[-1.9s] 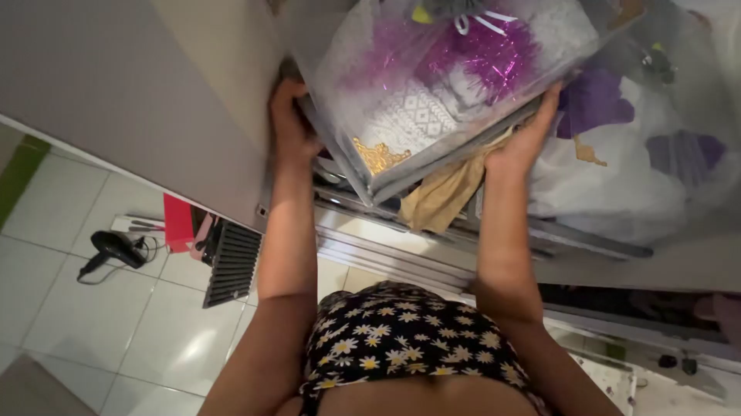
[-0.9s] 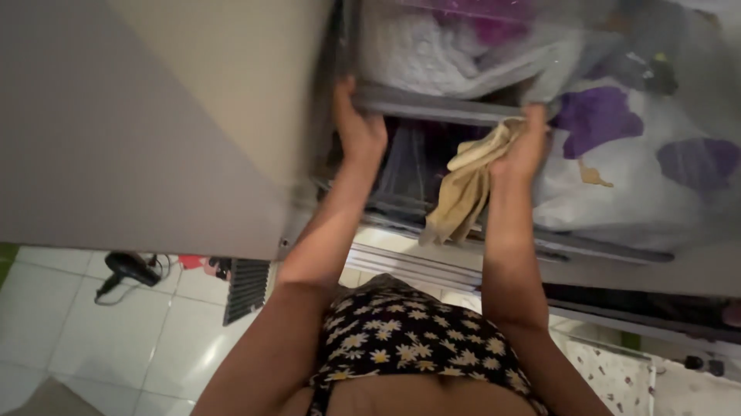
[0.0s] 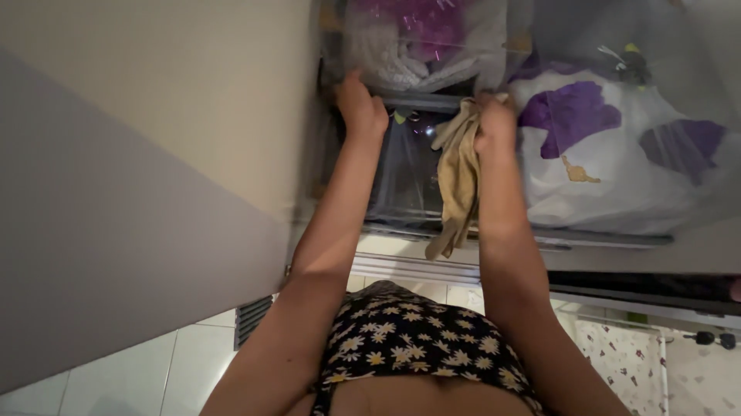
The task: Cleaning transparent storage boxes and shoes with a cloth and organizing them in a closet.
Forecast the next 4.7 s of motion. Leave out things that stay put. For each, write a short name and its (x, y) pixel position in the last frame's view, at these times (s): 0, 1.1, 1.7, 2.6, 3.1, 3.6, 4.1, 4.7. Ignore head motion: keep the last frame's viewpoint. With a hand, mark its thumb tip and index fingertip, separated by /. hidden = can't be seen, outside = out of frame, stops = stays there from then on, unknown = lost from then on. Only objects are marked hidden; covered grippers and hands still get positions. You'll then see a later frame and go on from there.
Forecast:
beige cloth: (459, 173) (591, 316) (560, 274) (554, 274) (549, 278) (497, 302) (471, 271) (481, 293)
clear box with white and purple fabric: (608, 133) (556, 184) (543, 173) (564, 172) (553, 172) (557, 195) (549, 207) (549, 207)
left hand: (356, 68)/(356, 60) (485, 240)/(459, 225) (472, 221)/(474, 221) (483, 228)/(490, 220) (478, 221)/(480, 218) (486, 226)/(482, 227) (436, 252)/(443, 251) (438, 237)/(438, 234)
right hand: (480, 93)/(486, 85) (614, 251)/(565, 275) (606, 233)/(583, 232) (601, 245)/(591, 230) (600, 237)/(582, 231) (509, 268)/(503, 261) (499, 249)/(500, 256) (508, 271)/(513, 278)

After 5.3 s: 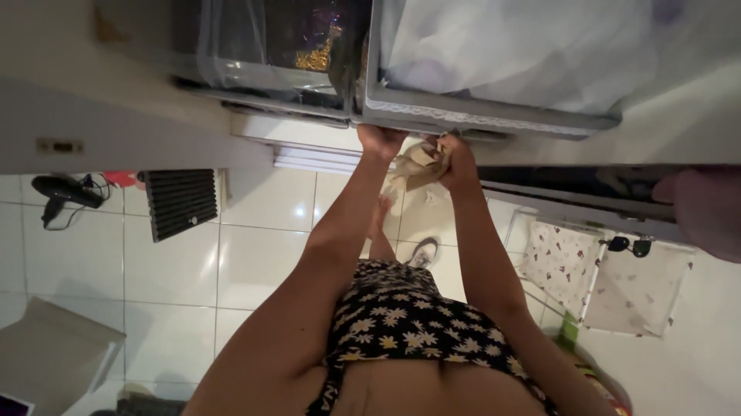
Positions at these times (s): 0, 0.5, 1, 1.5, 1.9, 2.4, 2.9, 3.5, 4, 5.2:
beige cloth: (419, 166) (428, 163) (417, 156) (432, 164) (418, 164) (405, 183) (393, 194) (367, 223) (381, 251) outside
left hand: (367, 105)/(384, 94) (361, 104)/(386, 90) (354, 105)/(379, 87) (349, 101)/(365, 90) (362, 124)/(375, 122) (413, 172)/(410, 173) (381, 182)/(381, 183) (352, 206)/(360, 205) (370, 233)/(377, 234) outside
right hand: (440, 138)/(434, 139) (454, 140)/(450, 140) (445, 140)/(445, 137) (455, 139)/(451, 136) (449, 143)/(446, 141) (439, 158)/(435, 143) (417, 172)/(417, 158) (397, 190)/(397, 172) (414, 221)/(419, 201) (43, 386)/(13, 405)

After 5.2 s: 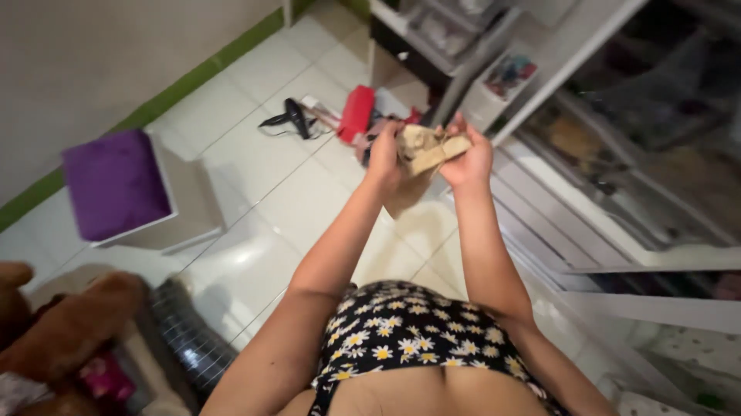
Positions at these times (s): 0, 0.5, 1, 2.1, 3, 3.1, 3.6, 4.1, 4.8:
beige cloth: (421, 159) (319, 123) (305, 69) (422, 11) (423, 28) (428, 24) (443, 38) (439, 50) (453, 94)
clear box with red tinsel and striped bows: hidden outside outside outside outside outside outside (521, 4) (509, 4)
left hand: (403, 123)/(412, 125) (290, 80)/(301, 81) (280, 29)/(285, 37) outside outside outside/(440, 1) outside outside outside
right hand: (469, 123)/(459, 117) (356, 66)/(335, 65) (333, 21)/(316, 20) outside (463, 2)/(461, 4) outside (487, 16)/(484, 22) (486, 36)/(484, 38) (467, 96)/(475, 95)

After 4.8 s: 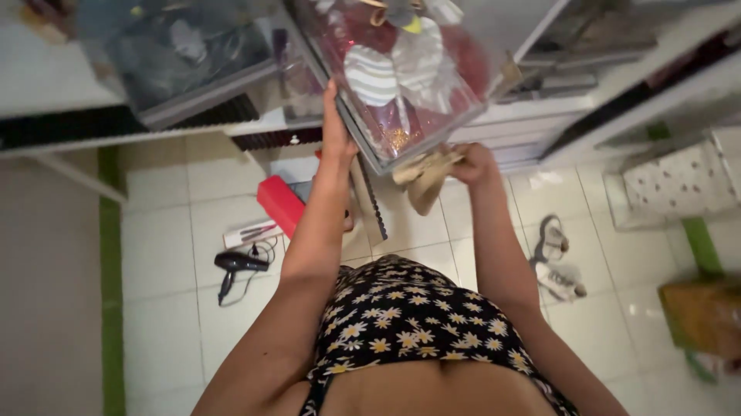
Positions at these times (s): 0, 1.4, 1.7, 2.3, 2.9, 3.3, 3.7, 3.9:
beige cloth: (426, 176) (325, 312) (354, 340) outside (265, 331) (363, 381) (387, 317) (395, 297)
clear box with red tinsel and striped bows: (405, 72) (305, 207) (318, 272) (296, 268) (322, 260) (337, 227) (330, 226) (337, 238)
left hand: (330, 82)/(348, 87) (218, 266)/(243, 249) (216, 298)/(241, 292) (182, 334)/(205, 316) (226, 332)/(243, 317) (257, 297)/(275, 284) (271, 290)/(277, 275) (286, 286)/(287, 271)
right hand: (443, 169)/(444, 160) (318, 325)/(301, 283) (350, 340)/(347, 332) outside (294, 337)/(256, 325) (391, 399)/(375, 376) (386, 188)/(378, 183) (223, 279)/(238, 264)

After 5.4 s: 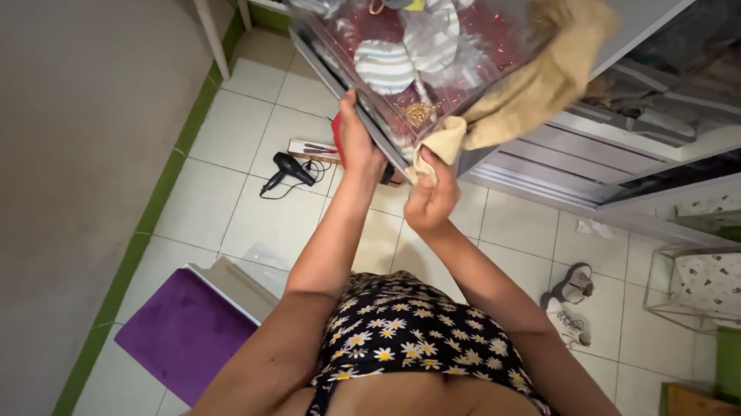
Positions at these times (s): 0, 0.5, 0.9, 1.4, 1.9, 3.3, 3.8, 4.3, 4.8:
beige cloth: (533, 87) (570, 114) (525, 155) (469, 179) (423, 199) (537, 188) (441, 180) (574, 86) (464, 149)
clear box with red tinsel and striped bows: (417, 64) (420, 75) (433, 86) (445, 97) (430, 70) (419, 72) (409, 54) (397, 64) (378, 55)
left hand: (345, 94)/(362, 89) (341, 92)/(354, 85) (343, 89)/(364, 88) (346, 83)/(363, 73) (349, 113)/(371, 89) (301, 90)/(323, 76) (347, 89)/(349, 79) (348, 90)/(356, 88) (322, 74)/(333, 73)
right hand: (429, 175)/(432, 148) (623, 127)/(618, 96) (551, 137)/(546, 121) (541, 137)/(523, 131) (488, 121)/(475, 114) (629, 84)/(606, 71) (513, 112)/(504, 99) (580, 42)/(595, 25) (475, 152)/(503, 111)

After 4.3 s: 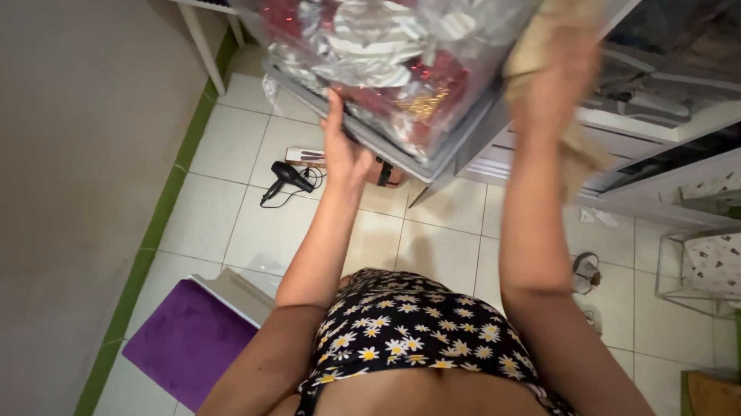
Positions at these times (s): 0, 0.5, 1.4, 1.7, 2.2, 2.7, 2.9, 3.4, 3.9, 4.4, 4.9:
beige cloth: (550, 75) (442, 142) (487, 154) (583, 177) outside (728, 152) (719, 140) (700, 118) (719, 85) (673, 64) (667, 51)
clear box with red tinsel and striped bows: (376, 67) (358, 60) (406, 71) (472, 109) (623, 169) (689, 161) (720, 127) outside outside outside outside
left hand: (331, 95)/(339, 93) (305, 82)/(315, 80) (325, 65)/(350, 62) (393, 94)/(412, 91) (528, 134)/(540, 140) (631, 122)/(640, 128) (665, 83)/(672, 93) (639, 5)/outside outside outside outside
right hand: (550, 32)/(565, 15) (454, 144)/(475, 102) (535, 130)/(533, 89) (610, 162)/(619, 134) outside outside outside outside outside outside outside/(722, 8)

